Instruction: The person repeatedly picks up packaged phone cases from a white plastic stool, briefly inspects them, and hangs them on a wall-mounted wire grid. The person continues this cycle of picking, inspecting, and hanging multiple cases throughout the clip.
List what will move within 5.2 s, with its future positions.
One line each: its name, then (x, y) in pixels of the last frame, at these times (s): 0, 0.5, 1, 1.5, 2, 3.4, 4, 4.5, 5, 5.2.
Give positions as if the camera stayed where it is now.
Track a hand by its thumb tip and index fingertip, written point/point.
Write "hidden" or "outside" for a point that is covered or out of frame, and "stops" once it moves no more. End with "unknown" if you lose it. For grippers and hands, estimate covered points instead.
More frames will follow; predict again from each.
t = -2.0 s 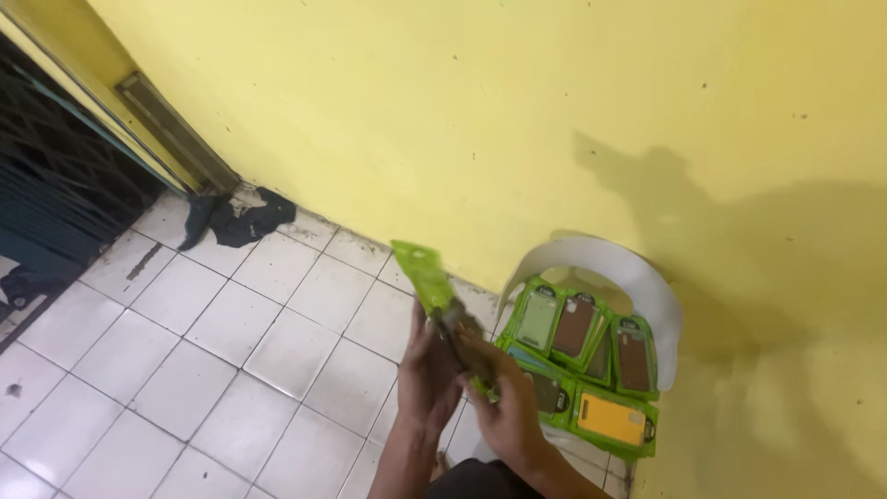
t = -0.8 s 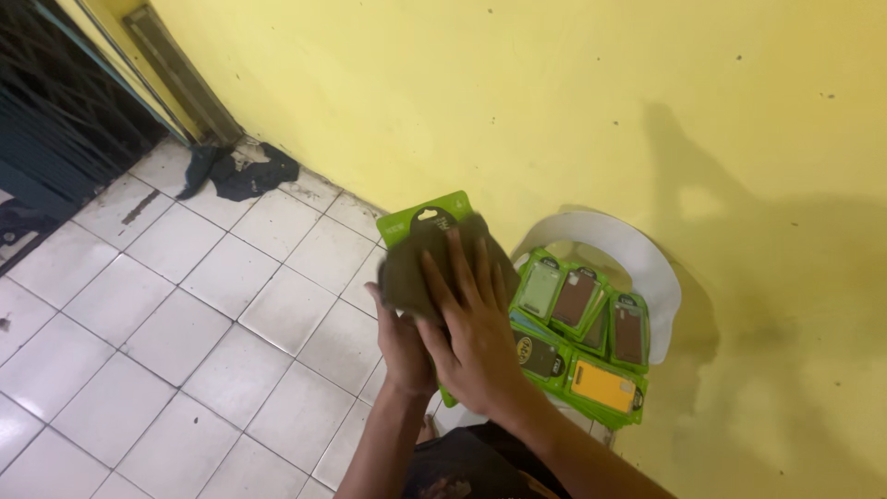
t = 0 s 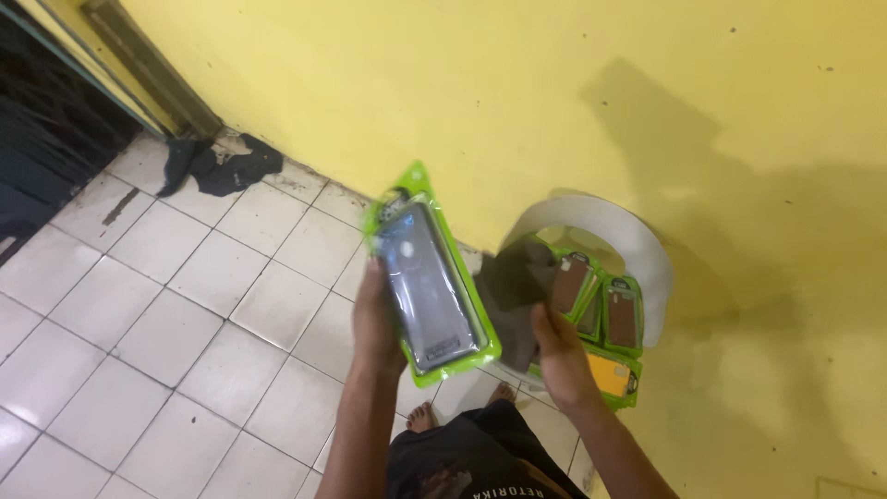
gray phone case in green packaging: (430, 281) (447, 304) (490, 321) (489, 340) (463, 336) (223, 217) (212, 101) outside outside outside
gray-brown wiping cloth: (518, 294) (459, 310) (560, 382) (541, 325) (548, 329) hidden hidden (588, 337) stops
left hand: (376, 261)/(397, 242) (451, 291)/(449, 266) (502, 300)/(488, 279) (506, 316)/(488, 298) (477, 311)/(462, 296) (86, 184)/(83, 178) outside outside outside outside
right hand: (535, 305)/(515, 318) (498, 365)/(491, 287) (583, 365)/(579, 355) (557, 332)/(569, 322) (553, 327)/(562, 313) (154, 171)/(147, 167) (147, 27)/(152, 39) outside outside outside

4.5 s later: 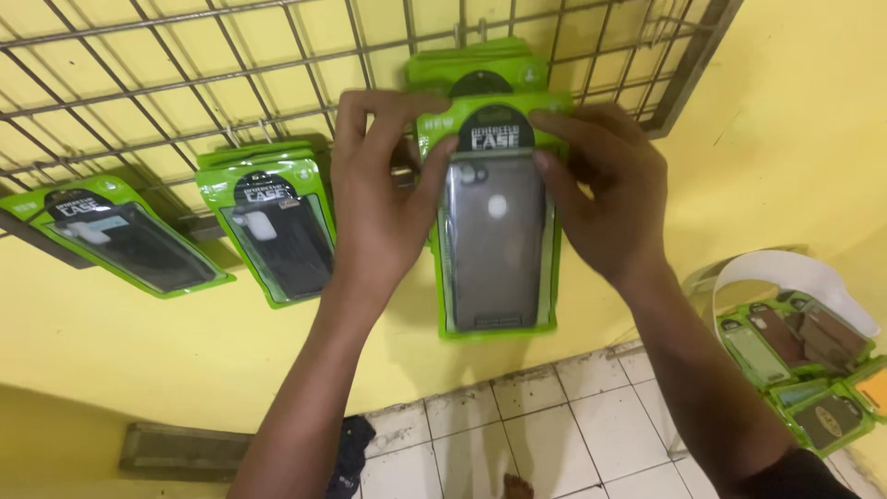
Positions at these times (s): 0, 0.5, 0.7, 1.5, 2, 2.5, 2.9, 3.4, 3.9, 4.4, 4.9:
gray phone case in green packaging: (496, 219) (488, 179) (486, 180) (401, 282) hidden hidden hidden hidden hidden hidden hidden
black Batman phone case in green packaging: (853, 428) (853, 428) (853, 428) (853, 428) (853, 428) (853, 428) (853, 428) (853, 428) (854, 413) outside outside
gray-brown wiping cloth: (829, 337) (829, 337) (829, 337) (829, 337) (829, 337) (829, 337) (829, 337) (832, 334) outside outside outside
left hand: (450, 150)/(441, 107) (445, 132)/(431, 96) (449, 131)/(433, 94) (643, 402)/(645, 392) (746, 387)/(746, 383) (847, 317)/(836, 312) (866, 344)/(838, 335) outside/(846, 364) (865, 429)/(852, 387) outside outside
right hand: (546, 157)/(546, 112) (523, 143)/(512, 105) (523, 147)/(509, 104) (794, 461)/(788, 444) outside outside (883, 360)/(881, 331) (844, 344)/(845, 315) outside outside outside

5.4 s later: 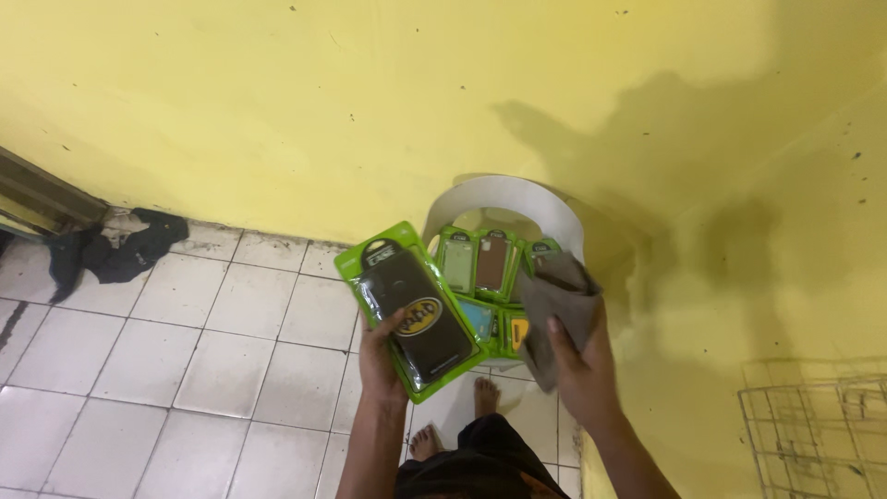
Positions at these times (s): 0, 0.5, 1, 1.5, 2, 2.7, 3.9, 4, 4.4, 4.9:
black Batman phone case in green packaging: (412, 312) (416, 308) (470, 312) (453, 324) (481, 349) (451, 267) (451, 309) (450, 305) (390, 316) (126, 373)
gray-brown wiping cloth: (557, 312) (429, 322) (461, 293) (457, 291) (482, 277) (474, 241) (491, 270) (493, 257) (476, 255) (476, 255)
left hand: (403, 314)/(390, 282) (349, 300)/(418, 264) (420, 322)/(448, 288) (390, 319)/(441, 283) (446, 315)/(485, 306) (477, 260)/(467, 242) (447, 301)/(444, 295) (445, 298)/(443, 292) (381, 319)/(379, 310) (72, 389)/(57, 381)
right hand: (551, 322)/(567, 284) (409, 366)/(413, 301) (420, 346)/(433, 284) (422, 344)/(438, 270) (454, 311)/(470, 255) (484, 289)/(485, 237) (509, 271)/(514, 260) (511, 262)/(518, 248) (395, 258)/(389, 263) (104, 342)/(107, 343)

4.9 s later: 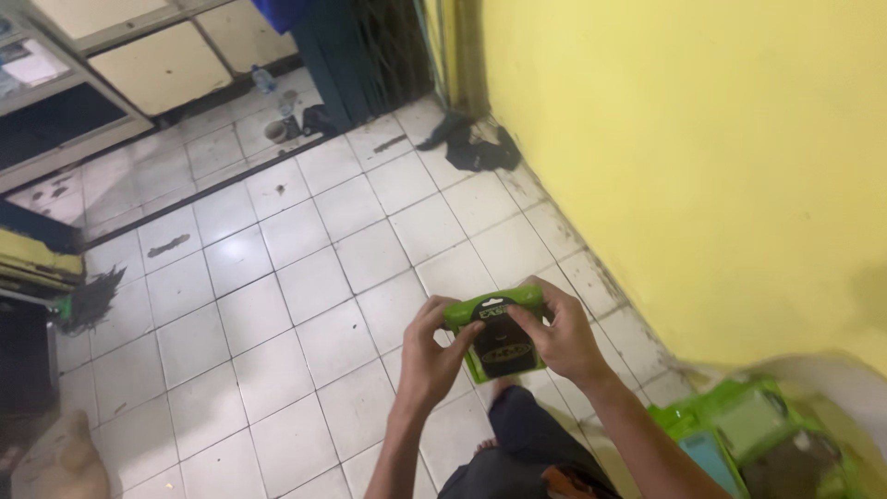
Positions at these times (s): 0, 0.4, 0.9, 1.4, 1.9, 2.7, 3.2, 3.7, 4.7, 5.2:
black Batman phone case in green packaging: (499, 337) (440, 187) (525, 16) outside outside outside outside (502, 249) stops
left hand: (478, 326)/(472, 311) (423, 179)/(415, 173) outside outside outside outside outside outside (640, 344)/(649, 356) (703, 449)/(711, 445)
right hand: (510, 311)/(509, 311) (453, 185)/(452, 177) (546, 16)/(558, 4) outside outside outside outside outside (634, 441)/(648, 451) outside

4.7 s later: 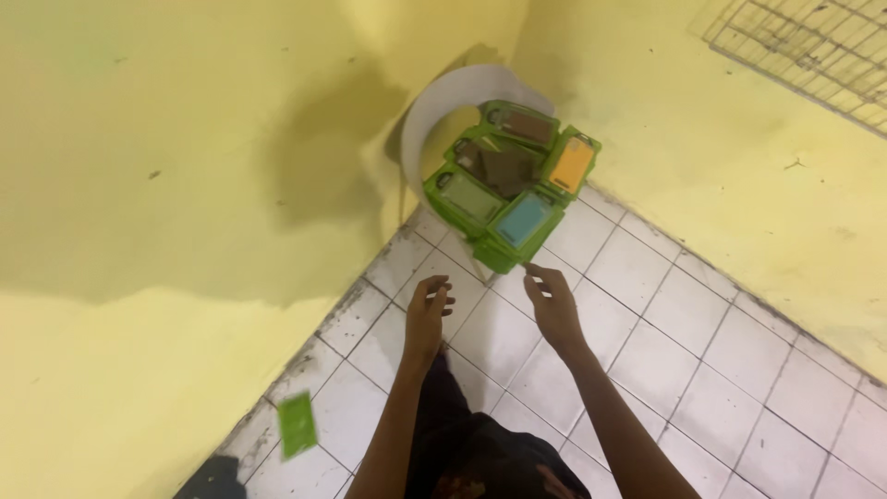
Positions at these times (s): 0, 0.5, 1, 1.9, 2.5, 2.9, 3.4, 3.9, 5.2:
maroon phone case in green packaging: (474, 158) (474, 158) (474, 158) (492, 167) (521, 125) (550, 146) (535, 165) (527, 179) (511, 181)
gray-brown wiping cloth: (503, 169) (503, 169) (503, 169) (574, 115) (588, 59) (560, 74) (619, 126) (615, 152) (571, 127)
left hand: (441, 293)/(445, 280) (480, 206)/(473, 199) (498, 184)/(484, 181) (520, 165)/(491, 163) (539, 133)/(506, 116) (567, 131)/(537, 111) (574, 165)/(504, 160) (553, 173)/(508, 176) (519, 162)/(493, 156)
right hand: (527, 281)/(526, 266) (541, 208)/(541, 196) (524, 168)/(519, 142) (585, 105)/(577, 114) (596, 63)/(594, 56) (587, 88)/(549, 53) (687, 137)/(601, 128) (610, 128)/(585, 136) (587, 123)/(574, 132)

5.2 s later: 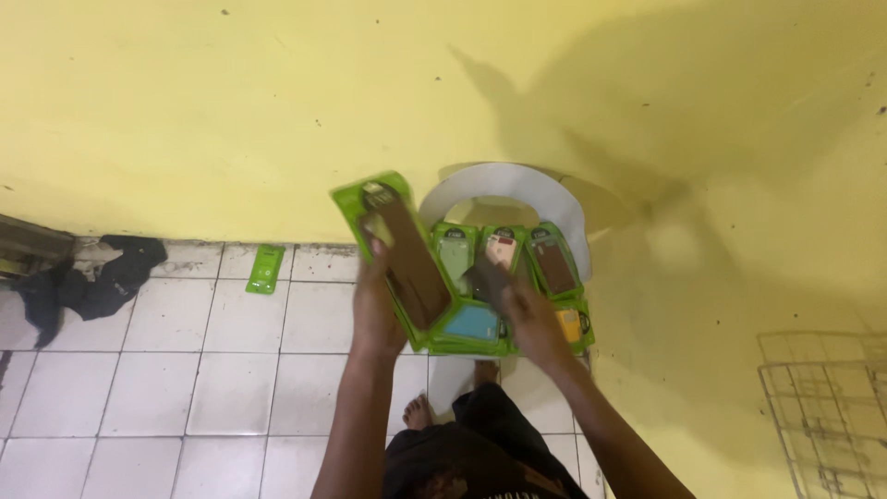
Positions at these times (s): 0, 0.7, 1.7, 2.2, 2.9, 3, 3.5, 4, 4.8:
maroon phone case in green packaging: (398, 261) (406, 282) (359, 302) (231, 215) outside outside outside outside hidden
gray-brown wiping cloth: (491, 280) (504, 279) (510, 254) (510, 254) (510, 254) (510, 254) (510, 254) (510, 254) hidden
left hand: (375, 244)/(387, 223) (376, 265)/(398, 252) (313, 294)/(323, 274) (117, 219)/(66, 167) outside outside outside (118, 118)/(96, 67) (293, 267)/(279, 243)
right hand: (502, 292)/(497, 289) (514, 273)/(515, 279) (424, 238)/(407, 244) (187, 168)/(196, 152) outside outside outside (172, 117)/(180, 73) (302, 268)/(309, 263)

